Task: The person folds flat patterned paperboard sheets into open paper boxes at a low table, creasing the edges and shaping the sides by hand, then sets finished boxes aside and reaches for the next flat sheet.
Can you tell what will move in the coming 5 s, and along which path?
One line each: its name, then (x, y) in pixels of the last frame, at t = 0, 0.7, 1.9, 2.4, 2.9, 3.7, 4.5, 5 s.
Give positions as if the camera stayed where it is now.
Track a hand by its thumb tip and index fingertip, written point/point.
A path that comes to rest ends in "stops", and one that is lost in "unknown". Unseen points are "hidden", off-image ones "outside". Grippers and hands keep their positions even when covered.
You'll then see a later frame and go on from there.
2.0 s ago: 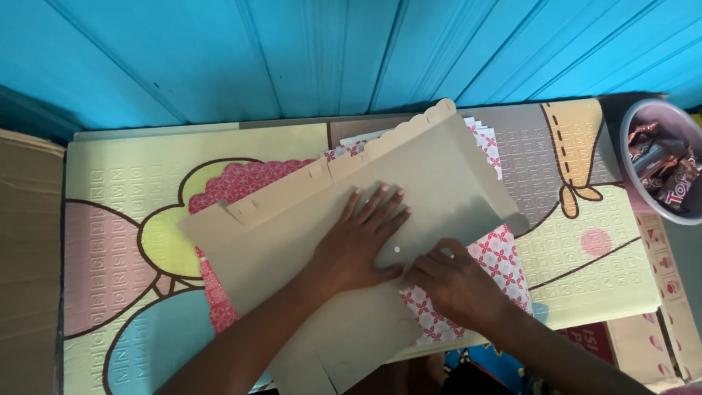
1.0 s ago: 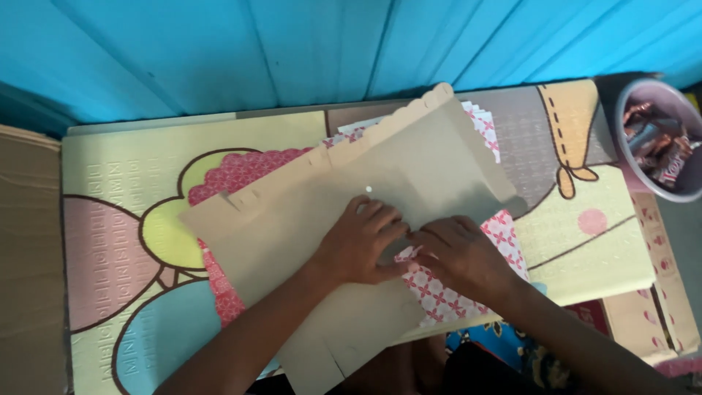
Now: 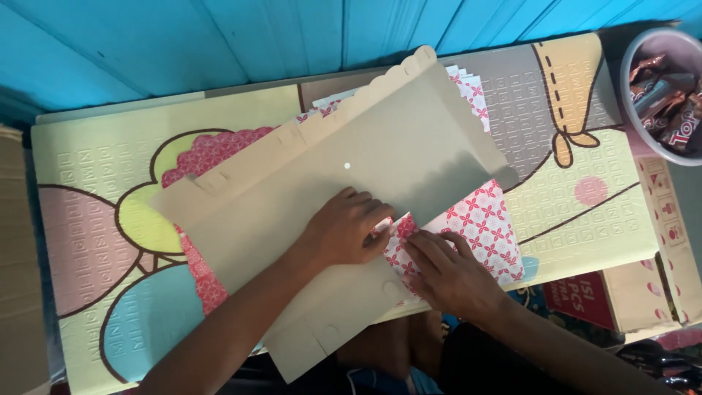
left hand: (389, 231)/(392, 216) (386, 224)/(386, 220) (383, 223)/(385, 219) (384, 223)/(383, 219) (383, 222)/(381, 220) (368, 199)/(378, 173) (376, 202)/(384, 172) (397, 236)/(389, 162)
right hand: (402, 274)/(402, 243) (404, 282)/(398, 254) (406, 276)/(400, 253) (403, 276)/(398, 251) (409, 273)/(404, 243) (393, 248)/(386, 238) (415, 254)/(408, 255) (415, 254)/(410, 253)

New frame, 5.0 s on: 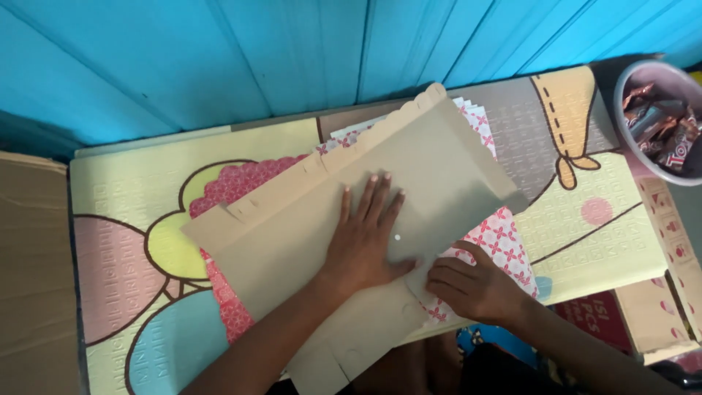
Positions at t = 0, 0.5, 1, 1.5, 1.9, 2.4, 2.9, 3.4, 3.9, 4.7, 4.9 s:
brown die-cut paperboard sheet with pink patterned underside: (351, 225) (353, 227) (363, 259) (386, 280) (406, 278) stops
left hand: (413, 266)/(402, 194) (411, 262)/(400, 194) (394, 262)/(385, 212) (379, 320)/(362, 262) (400, 310)/(397, 277) (420, 272)/(423, 236) (422, 278)/(429, 242) (421, 280)/(430, 240) (427, 286)/(434, 243) (427, 285)/(440, 254) (429, 288)/(444, 257)
right hand: (432, 284)/(427, 283) (441, 294)/(429, 280) (453, 296)/(449, 288) (481, 239)/(461, 224) (471, 212)/(448, 189) (451, 240)/(445, 222) (444, 248)/(433, 233) (449, 237)/(449, 235) (459, 232)/(460, 225) (447, 243)/(441, 235) (457, 234)/(456, 227)

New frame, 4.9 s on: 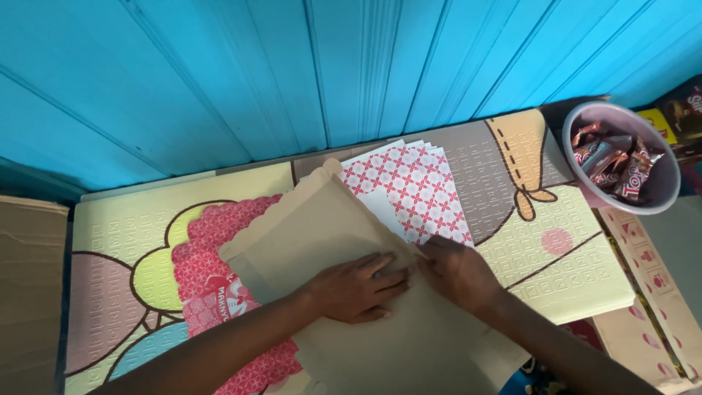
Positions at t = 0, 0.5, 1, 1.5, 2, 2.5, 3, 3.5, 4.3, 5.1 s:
brown die-cut paperboard sheet with pink patterned underside: (369, 305) (365, 308) (320, 315) (302, 348) (293, 352) (294, 334) (291, 316) (290, 305) (293, 297) (293, 299)
left hand: (393, 313)/(407, 283) (379, 294)/(383, 277) (329, 289)/(341, 280) (347, 338)/(328, 328) outside/(301, 375) outside/(289, 343) (340, 349)/(323, 335) (337, 315)/(321, 319) (338, 308)/(326, 313) (340, 307)/(326, 318)
right hand: (419, 261)/(419, 255) (408, 280)/(399, 261) (387, 306)/(371, 280) (374, 343)/(357, 316) (367, 363)/(356, 321) (368, 379)/(360, 335) (369, 381)/(356, 337) (371, 355)/(361, 320) (375, 375)/(363, 334) (383, 343)/(372, 313)

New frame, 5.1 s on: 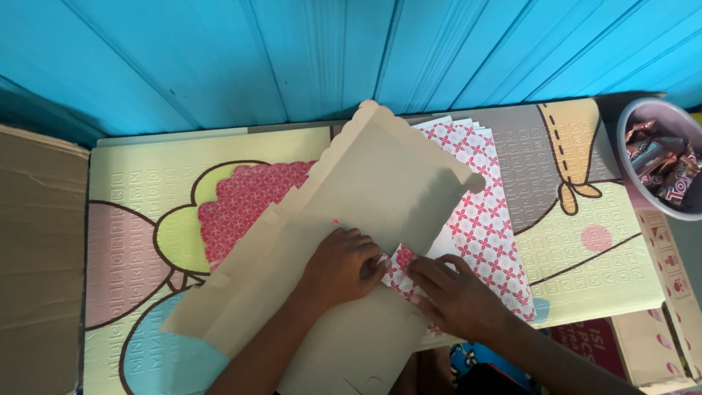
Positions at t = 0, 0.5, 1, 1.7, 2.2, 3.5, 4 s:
left hand: (381, 261)/(367, 270) (382, 259)/(366, 270) (381, 260)/(365, 269) (385, 259)/(367, 269) (380, 260)/(368, 263) (366, 240)/(368, 213) (366, 239)/(367, 213)
right hand: (418, 300)/(409, 270) (415, 305)/(407, 276) (410, 320)/(399, 293) (416, 304)/(403, 281) (417, 297)/(409, 275) (424, 359)/(414, 293) (415, 337)/(396, 277)

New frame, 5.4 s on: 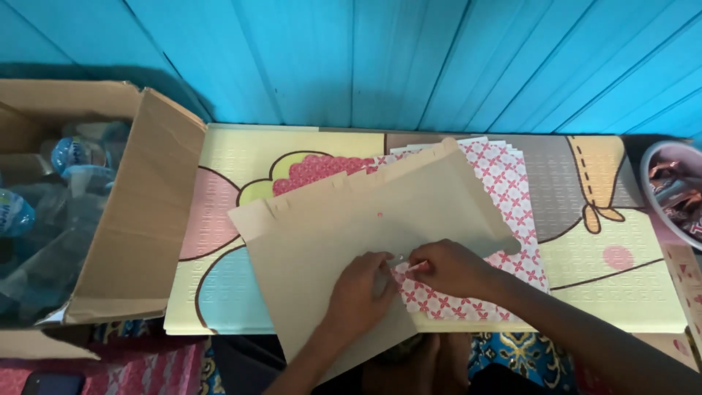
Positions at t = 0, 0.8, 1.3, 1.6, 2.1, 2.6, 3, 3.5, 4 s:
left hand: (391, 285)/(391, 259) (409, 291)/(393, 277) (416, 294)/(392, 276) (403, 293)/(393, 273) (406, 292)/(392, 271) (427, 287)/(418, 280) (429, 273)/(427, 273) stops
right hand: (416, 277)/(416, 271) (412, 292)/(415, 275) (418, 298)/(415, 274) (424, 283)/(418, 275) (434, 272)/(419, 271) (461, 270)/(460, 263) (459, 271)/(453, 260) (451, 307)/(451, 276) (467, 292)/(464, 276)

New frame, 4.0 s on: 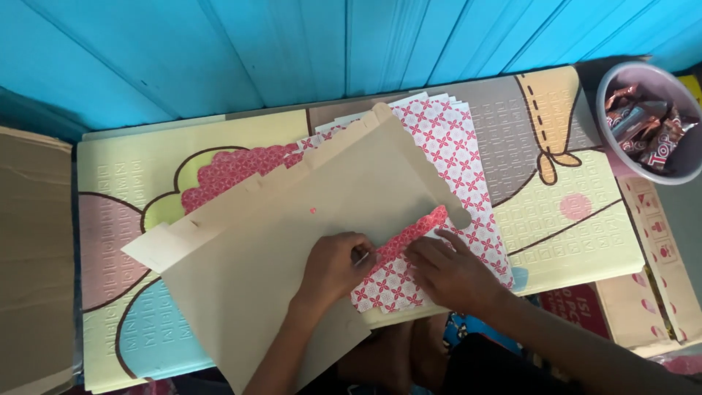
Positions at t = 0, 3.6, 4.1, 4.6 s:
brown die-cut paperboard sheet with pink patterned underside: (298, 238) (260, 323) stops
left hand: (373, 261)/(371, 257) outside outside outside

